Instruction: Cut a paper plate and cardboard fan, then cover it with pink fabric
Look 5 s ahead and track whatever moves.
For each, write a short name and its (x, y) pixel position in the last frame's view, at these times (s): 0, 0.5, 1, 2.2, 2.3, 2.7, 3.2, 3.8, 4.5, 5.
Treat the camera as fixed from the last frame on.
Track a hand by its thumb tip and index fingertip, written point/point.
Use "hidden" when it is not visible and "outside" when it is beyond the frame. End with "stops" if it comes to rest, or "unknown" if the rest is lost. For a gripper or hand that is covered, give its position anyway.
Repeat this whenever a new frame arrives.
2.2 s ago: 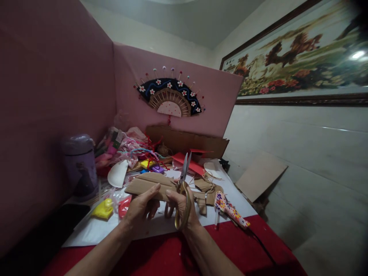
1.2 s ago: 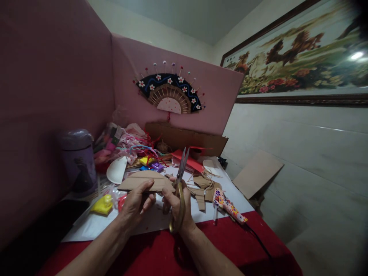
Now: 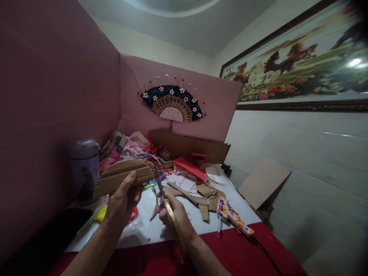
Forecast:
left hand: (137, 173)/(139, 177) (140, 174)/(142, 179) (141, 174)/(142, 179) (141, 175)/(140, 181) (140, 175)/(139, 181) (139, 175)/(137, 183) (138, 175)/(137, 183) (139, 176)/(139, 183) (140, 176)/(140, 183) (143, 177)/(141, 186)
right hand: (157, 210)/(156, 200) (156, 209)/(157, 200) (155, 209)/(157, 201) (152, 210)/(158, 204) (154, 208)/(157, 204) (158, 200)/(154, 201) (154, 205)/(154, 201) (158, 204)/(155, 205) (155, 205)/(156, 204) (159, 205)/(157, 204)

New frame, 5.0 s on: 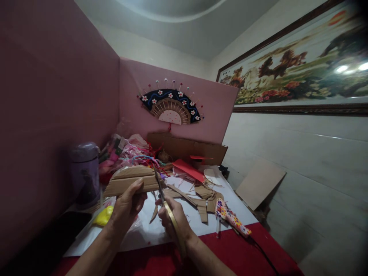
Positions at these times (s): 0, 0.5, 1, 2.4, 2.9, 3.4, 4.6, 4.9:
gold-handled scissors: (164, 201) (167, 201) (168, 203) (174, 207) (176, 206) (179, 205) (175, 207) (174, 207)
semicircular cardboard piece with dark back: (132, 180) (135, 181) (136, 181) (141, 187) (140, 186) (142, 186) stops
left hand: (144, 179)/(142, 189) (145, 180)/(142, 190) (146, 183)/(141, 193) (148, 190)/(138, 202) (149, 188)/(137, 201) (151, 189)/(141, 202) (153, 190)/(143, 201) (155, 190)/(143, 204)
right hand: (159, 207)/(157, 206) (161, 206)/(159, 205) (163, 210)/(162, 210) (174, 217)/(166, 211) (175, 218)/(168, 212) (184, 208)/(172, 215) (171, 221)/(167, 212) (173, 221)/(168, 214)

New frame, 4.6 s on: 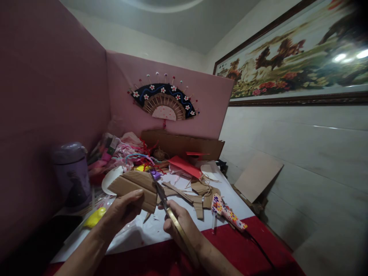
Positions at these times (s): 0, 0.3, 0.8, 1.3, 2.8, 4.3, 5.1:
gold-handled scissors: (166, 207) (166, 207) (167, 210) (166, 206) (167, 211) (175, 191) (179, 183)
semicircular cardboard piece with dark back: (135, 188) (135, 187) (135, 189) (136, 191) (136, 200) (133, 195) (139, 192)
left hand: (143, 190)/(134, 202) (145, 190)/(133, 205) (144, 191)/(132, 207) (143, 193)/(132, 210) (141, 204)/(125, 221) (136, 201)/(143, 197) (149, 199)/(150, 206)
right hand: (161, 222)/(159, 211) (162, 222)/(160, 214) (156, 227)/(161, 216) (159, 223)/(159, 212) (158, 230)/(162, 217) (165, 197)/(165, 188) (172, 195)/(168, 179)

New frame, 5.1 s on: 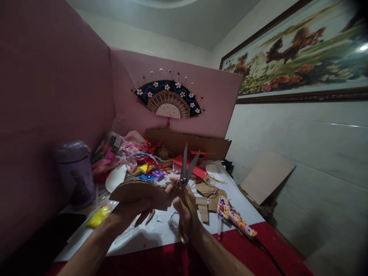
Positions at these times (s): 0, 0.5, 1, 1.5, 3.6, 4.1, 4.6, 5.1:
gold-handled scissors: (183, 185) (175, 190) (169, 191) (168, 191) (187, 185) (186, 185) (188, 186) (191, 187)
semicircular cardboard piece with dark back: (141, 193) (147, 198) (149, 196) (151, 199) (167, 191) (164, 194) (164, 193) (149, 181)
left hand: (151, 200)/(152, 208) (159, 202)/(152, 212) (158, 198)/(155, 211) (153, 191)/(156, 195) (154, 191)/(155, 197) (154, 195)/(155, 201) (154, 193)/(153, 200) (145, 187)/(144, 187)
right hand: (175, 198)/(171, 181) (159, 202)/(164, 184) (161, 206)/(154, 201) (160, 207)/(150, 210) (175, 185)/(172, 188) (173, 186)/(172, 187) (174, 185)/(173, 186) (181, 181)/(181, 182)

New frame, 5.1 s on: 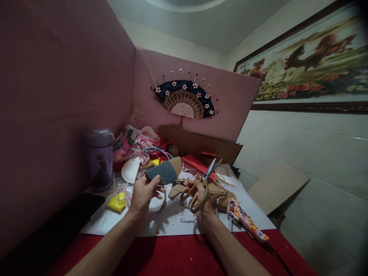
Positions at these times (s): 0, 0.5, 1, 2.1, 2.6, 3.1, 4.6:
gold-handled scissors: (204, 182) (202, 178) (183, 186) (162, 186) stops
semicircular cardboard piece with dark back: (164, 172) (143, 171) stops
pink patterned fabric: hidden hidden hidden hidden (192, 167) (192, 167) (190, 133)
red paper sheet: (197, 165) (197, 165) (197, 165) (197, 165) (195, 162) (197, 154) (206, 158)
left hand: (162, 177)/(160, 177) (148, 178)/(148, 176) (152, 171)/(144, 165) (162, 174)/(160, 178) (160, 175)/(160, 180) (163, 175)/(162, 182) (162, 176)/(161, 184)
right hand: (195, 175)/(194, 177) (196, 174)/(192, 178) (177, 185)/(176, 187) (171, 188)/(171, 186) (198, 182)/(200, 179) (203, 159)/(205, 156) (195, 126)/(195, 129)

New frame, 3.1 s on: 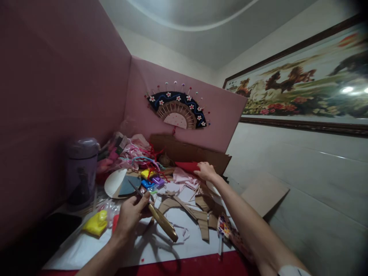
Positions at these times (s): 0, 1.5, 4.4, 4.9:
gold-handled scissors: (149, 206) (148, 205) (172, 188) (172, 188)
pink patterned fabric: (186, 179) (183, 146) hidden (193, 231)
red paper sheet: (189, 166) (198, 176) stops
left hand: (153, 190)/(151, 198) (151, 192)/(150, 201) (168, 193)/(167, 191) (176, 207)/(177, 203)
right hand: (195, 171)/(196, 168) (187, 138)/(188, 140) unknown

